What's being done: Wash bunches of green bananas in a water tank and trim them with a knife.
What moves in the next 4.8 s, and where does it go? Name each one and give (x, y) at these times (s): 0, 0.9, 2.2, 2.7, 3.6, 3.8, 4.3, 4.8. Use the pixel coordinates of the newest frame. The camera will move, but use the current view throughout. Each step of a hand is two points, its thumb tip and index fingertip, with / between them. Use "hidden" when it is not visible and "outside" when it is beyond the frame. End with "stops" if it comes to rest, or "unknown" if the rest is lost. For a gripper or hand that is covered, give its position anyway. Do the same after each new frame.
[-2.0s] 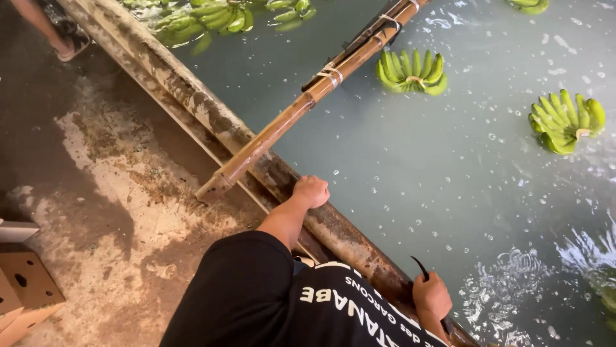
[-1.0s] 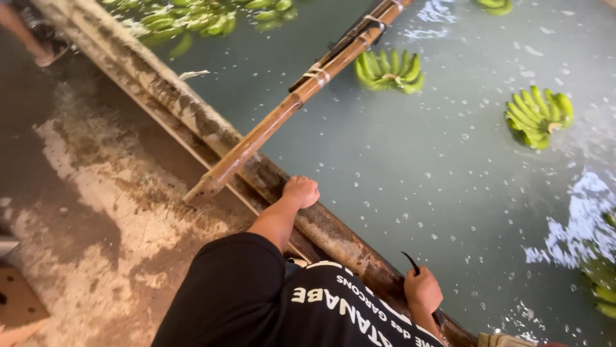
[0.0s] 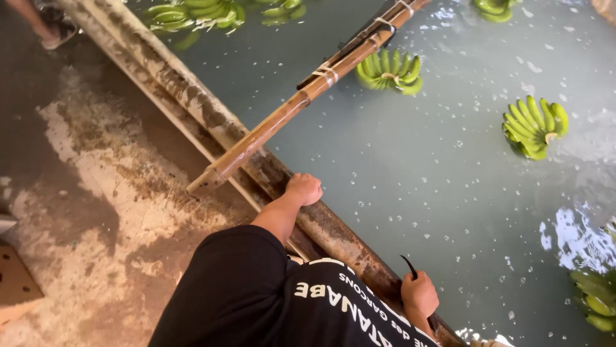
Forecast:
curved black knife: (418, 287) (421, 287) (415, 292) (419, 292) (419, 304) (421, 302) (424, 292) (427, 292)
small green banana bunch: (390, 72) (390, 72) (415, 62) (408, 77) (395, 135) (406, 138) (409, 141) (379, 160)
left hand: (319, 189)/(314, 189) (319, 189)/(314, 189) (378, 99)/(383, 90) (373, 102)/(378, 97) (358, 126)/(361, 141) (366, 127)/(369, 141) (389, 166)/(383, 162) (349, 176)/(332, 187)
right hand: (412, 274)/(414, 275) (413, 274)/(416, 277) (414, 277)/(417, 281) (416, 279)/(418, 285) (419, 289)/(418, 295) (419, 287)/(418, 293) (422, 279)/(423, 285) (424, 279)/(424, 285)

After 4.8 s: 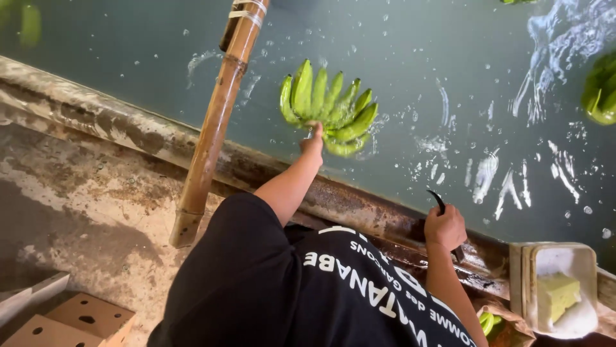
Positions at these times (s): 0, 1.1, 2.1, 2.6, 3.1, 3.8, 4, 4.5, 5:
curved black knife: (446, 220) (400, 155) (459, 214) (454, 192) (458, 188) (457, 189) (457, 192) (448, 184) (458, 187)
small green banana bunch: (327, 108) (335, 103) (232, 58) (164, 51) (164, 51) (164, 51) (164, 51) (164, 51) hidden
green banana bunch: hidden hidden hidden hidden outside (403, 42) (409, 65) (371, 80) (374, 86)
left hand: (319, 123)/(310, 140) (328, 107)/(333, 118) (251, 63)/(244, 73) unknown
right hand: (439, 207)/(442, 212) (397, 148)/(399, 133) (456, 199)/(462, 195) (453, 185)/(458, 179) (456, 182)/(461, 175) (456, 185)/(459, 181) (455, 187)/(457, 184) (445, 177)/(450, 176) (454, 178)/(464, 172)

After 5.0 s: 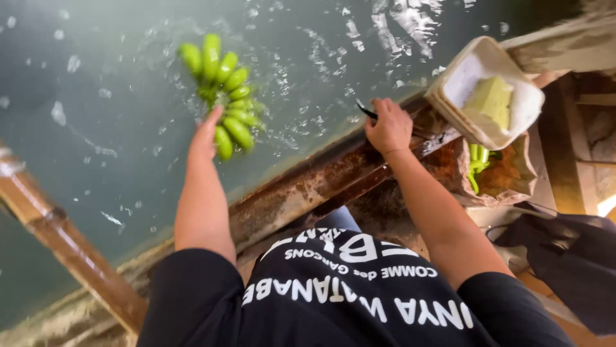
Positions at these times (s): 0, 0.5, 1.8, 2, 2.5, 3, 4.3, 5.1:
curved black knife: (380, 121) (330, 99) (304, 113) (313, 109) (494, 214) (501, 207) outside (320, 25)
green banana bunch: (223, 94) (251, 95) (239, 103) (224, 107) (129, 163) (30, 216) stops
large green banana bunch: hidden hidden hidden hidden hidden hidden outside (265, 43)
loose green bananas: hidden hidden (283, 71) (284, 71) (462, 178) (497, 166) hidden hidden
left hand: (222, 107)/(215, 107) (264, 111)/(245, 100) (256, 139)/(245, 116) (240, 146)/(240, 127) (141, 189)/(111, 183) (208, 185)/(188, 169) (242, 187)/(239, 187) (246, 191)/(250, 191)
right hand: (370, 116)/(375, 104) (325, 97)/(321, 101) (281, 89)/(298, 88) (297, 79)/(304, 91) (480, 180)/(475, 181) (493, 184)/(495, 186) outside (292, 18)/(289, 1)

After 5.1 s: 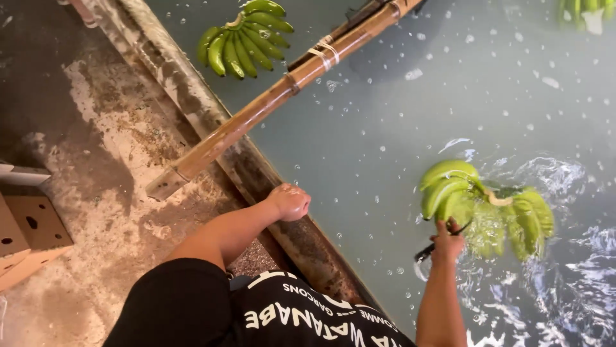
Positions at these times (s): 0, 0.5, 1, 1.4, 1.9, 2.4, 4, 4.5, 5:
curved black knife: (441, 244) (351, 181) (468, 271) (416, 252) (409, 211) (400, 301) hidden (412, 330) (408, 329)
large green banana bunch: (486, 209) (374, 146) outside stops
left hand: (304, 205)/(301, 208) (306, 210)/(304, 210) (307, 211)/(303, 211) (305, 206)/(305, 204) (300, 204)/(300, 202) (298, 198)/(299, 196) (271, 164)/(270, 163) (270, 159)/(268, 160) (269, 159)/(266, 161)
right hand: (440, 221)/(449, 216) (346, 158)/(353, 153) (505, 282)/(493, 249) (459, 245)/(455, 229) (398, 195)/(409, 184) (396, 308)/(400, 284) unknown

